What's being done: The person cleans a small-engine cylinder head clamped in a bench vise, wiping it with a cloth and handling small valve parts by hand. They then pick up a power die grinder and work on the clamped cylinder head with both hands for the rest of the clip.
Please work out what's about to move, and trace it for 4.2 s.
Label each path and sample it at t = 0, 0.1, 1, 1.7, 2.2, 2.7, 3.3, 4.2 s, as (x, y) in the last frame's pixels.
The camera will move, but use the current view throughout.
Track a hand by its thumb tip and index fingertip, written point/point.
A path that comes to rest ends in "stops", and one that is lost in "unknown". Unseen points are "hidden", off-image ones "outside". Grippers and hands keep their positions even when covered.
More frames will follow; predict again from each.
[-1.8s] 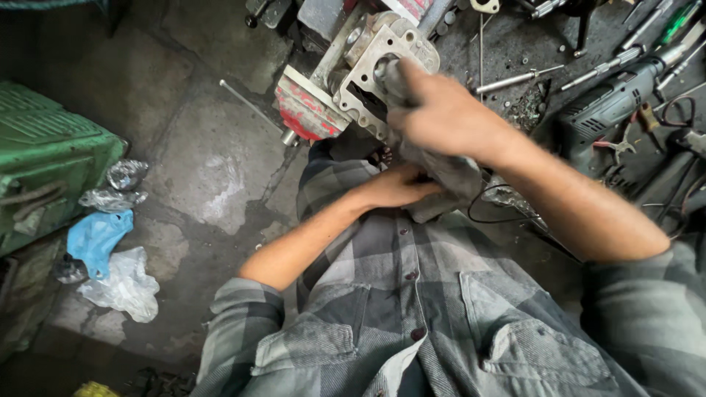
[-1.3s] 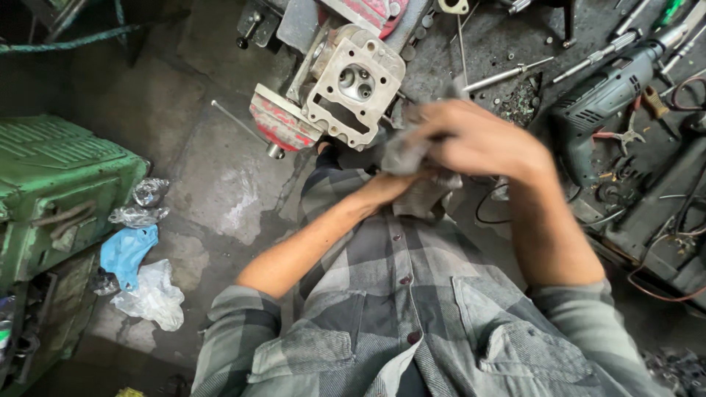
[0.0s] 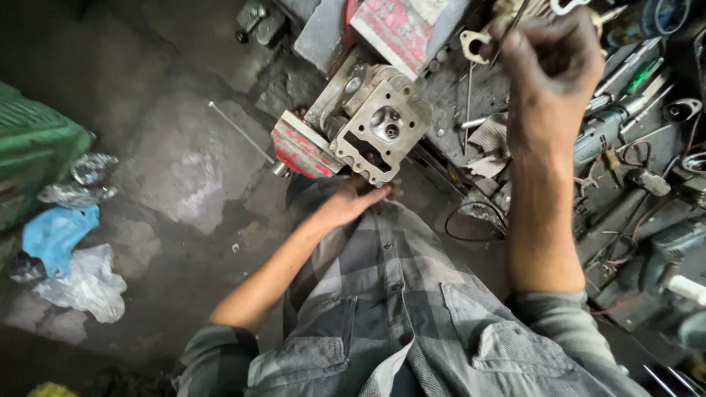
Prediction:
small steel engine valve: (510, 29) (464, 80) (390, 123) (393, 130) stops
left hand: (380, 192)/(389, 183) (376, 179)/(383, 168) (363, 165)/(376, 160) (347, 135)/(366, 128) (346, 133)/(362, 124) (346, 132)/(364, 120) stops
right hand: (505, 36)/(525, 29) (466, 86)/(495, 53) (407, 128)/(402, 121) (417, 149)/(401, 129) (412, 145)/(396, 129) (403, 161)/(391, 137) stops

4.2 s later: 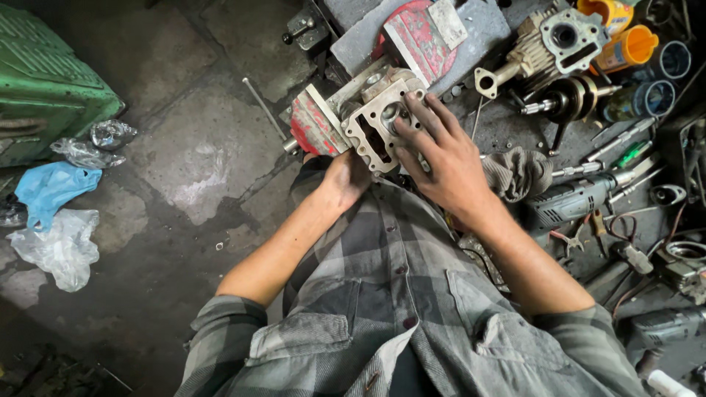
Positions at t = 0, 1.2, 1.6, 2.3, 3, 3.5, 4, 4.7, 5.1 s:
grey cloth rag: (516, 173) (516, 173) (516, 173) (516, 173) (516, 173) (516, 173) (516, 173) (519, 178) (538, 175)
small steel engine valve: (396, 122) (396, 124) (395, 123) (397, 122) (396, 122) (403, 117) (473, 171) (533, 218) (528, 183)
left hand: (362, 134)/(380, 127) (363, 137)/(384, 131) (363, 139)/(380, 132) (361, 136)/(384, 132) (361, 146)/(383, 142) (359, 143)/(375, 135) (395, 165)/(406, 165) (496, 162)/(491, 155) (498, 180)/(503, 163)
right hand: (399, 154)/(396, 126) (414, 150)/(397, 122) (407, 153)/(398, 121) (400, 155)/(399, 117) (402, 153)/(396, 123) (400, 121)/(411, 94) unknown

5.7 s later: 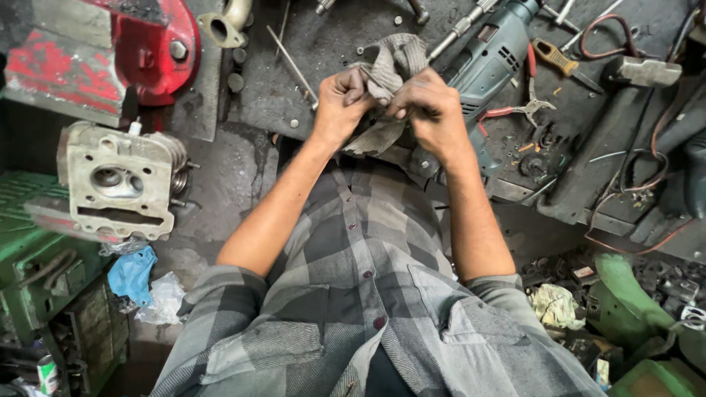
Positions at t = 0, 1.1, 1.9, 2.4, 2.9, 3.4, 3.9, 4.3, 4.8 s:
grey cloth rag: (388, 73) (346, 78) (172, 211) stops
small steel engine valve: (384, 103) (407, 136) (117, 172) (93, 204) (123, 185) (130, 181) (156, 163) stops
left hand: (378, 96)/(351, 99) (309, 43)/(319, 41) (224, 221)/(226, 202) (165, 236)/(173, 185) (164, 214)/(170, 177) (165, 212)/(170, 179) (165, 211)/(168, 178) stops
right hand: (411, 110)/(393, 108) (417, 164)/(419, 154) (101, 156)/(106, 145) (109, 191)/(91, 205) (154, 192)/(121, 190) (176, 196)/(138, 188) (181, 211)/(146, 198) (170, 222)/(116, 210) (166, 212)/(129, 205)

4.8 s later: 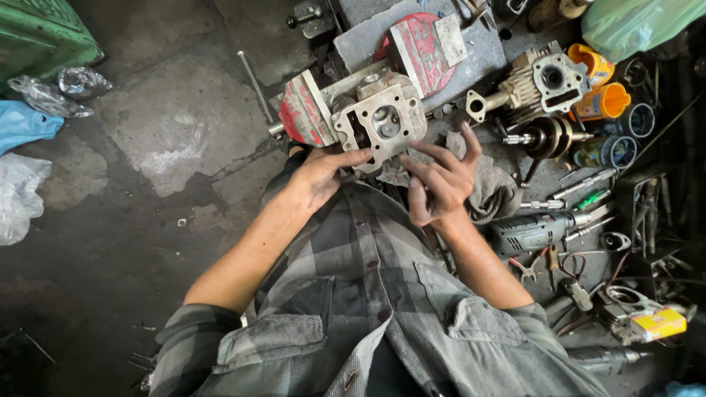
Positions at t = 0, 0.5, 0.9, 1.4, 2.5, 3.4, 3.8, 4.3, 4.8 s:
right hand: (415, 168)/(401, 145) (418, 166)/(419, 140) (413, 169)/(399, 145) (414, 165)/(402, 141) (414, 168)/(409, 137) (422, 169)/(416, 145) (410, 172)/(409, 136) (394, 141)/(395, 118) (653, 18)/outside

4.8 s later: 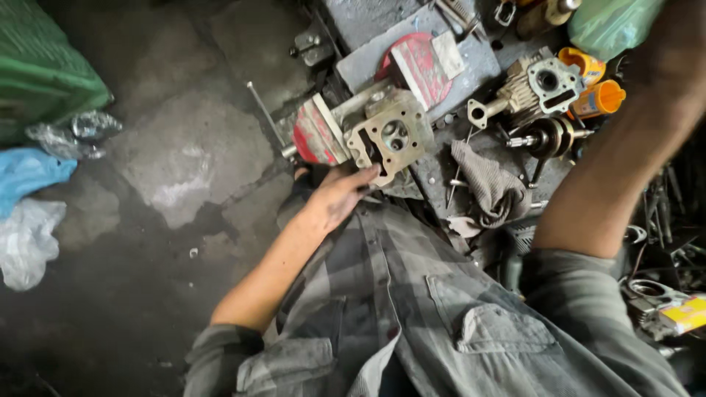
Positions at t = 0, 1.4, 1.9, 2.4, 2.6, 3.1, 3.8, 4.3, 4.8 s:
aluminium cylinder head with spark plug: (388, 132) (385, 135) (382, 134) (383, 138) (381, 139) (437, 199) (482, 253) (482, 271) (475, 287)
steel vise handle rod: (267, 116) (308, 188) (291, 176) (275, 166) (309, 200) hidden hidden hidden hidden
left hand: (374, 173)/(379, 153) (319, 175)/(327, 177) (279, 71)/(251, 40) (288, 159)/(289, 153) (304, 186)/(284, 164) (430, 255)/(435, 122) (472, 331)/(526, 188) (457, 347)/(534, 235) (425, 354)/(499, 280)
right hand: (640, 18)/outside (407, 145)/(389, 136) (403, 148)/(395, 137) (406, 149)/(391, 141) (405, 150)/(390, 141) (475, 194)/(422, 173) (481, 215)/(435, 183) (487, 244)/(448, 205) (487, 265)/(453, 227)

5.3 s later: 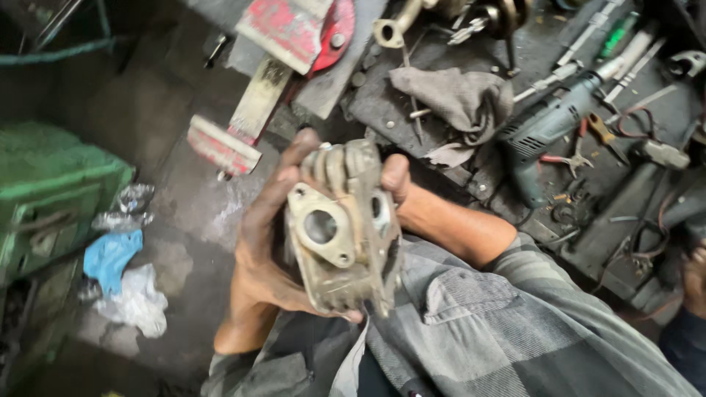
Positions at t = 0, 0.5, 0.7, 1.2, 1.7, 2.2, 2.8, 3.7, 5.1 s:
aluminium cylinder head with spark plug: (344, 227) (347, 157) (376, 151) (403, 135) (381, 136) (323, 125) (299, 112) (300, 111) (302, 119)
left hand: (356, 316)/(291, 179) (321, 226)/(308, 123) (333, 199)/(338, 118) (368, 168)/(367, 84) (330, 183)/(326, 147) (299, 164)/(303, 134) (294, 175)/(288, 140) (210, 233)/(231, 229) (56, 148)/(91, 150)
right hand: (390, 182)/(327, 178) (387, 148)/(369, 118) (414, 140)/(393, 120) (497, 132)/(444, 96) (437, 104)/(393, 88) (357, 96)/(346, 91) (324, 107)/(318, 93) (325, 104)/(319, 92) (323, 111)/(326, 93)

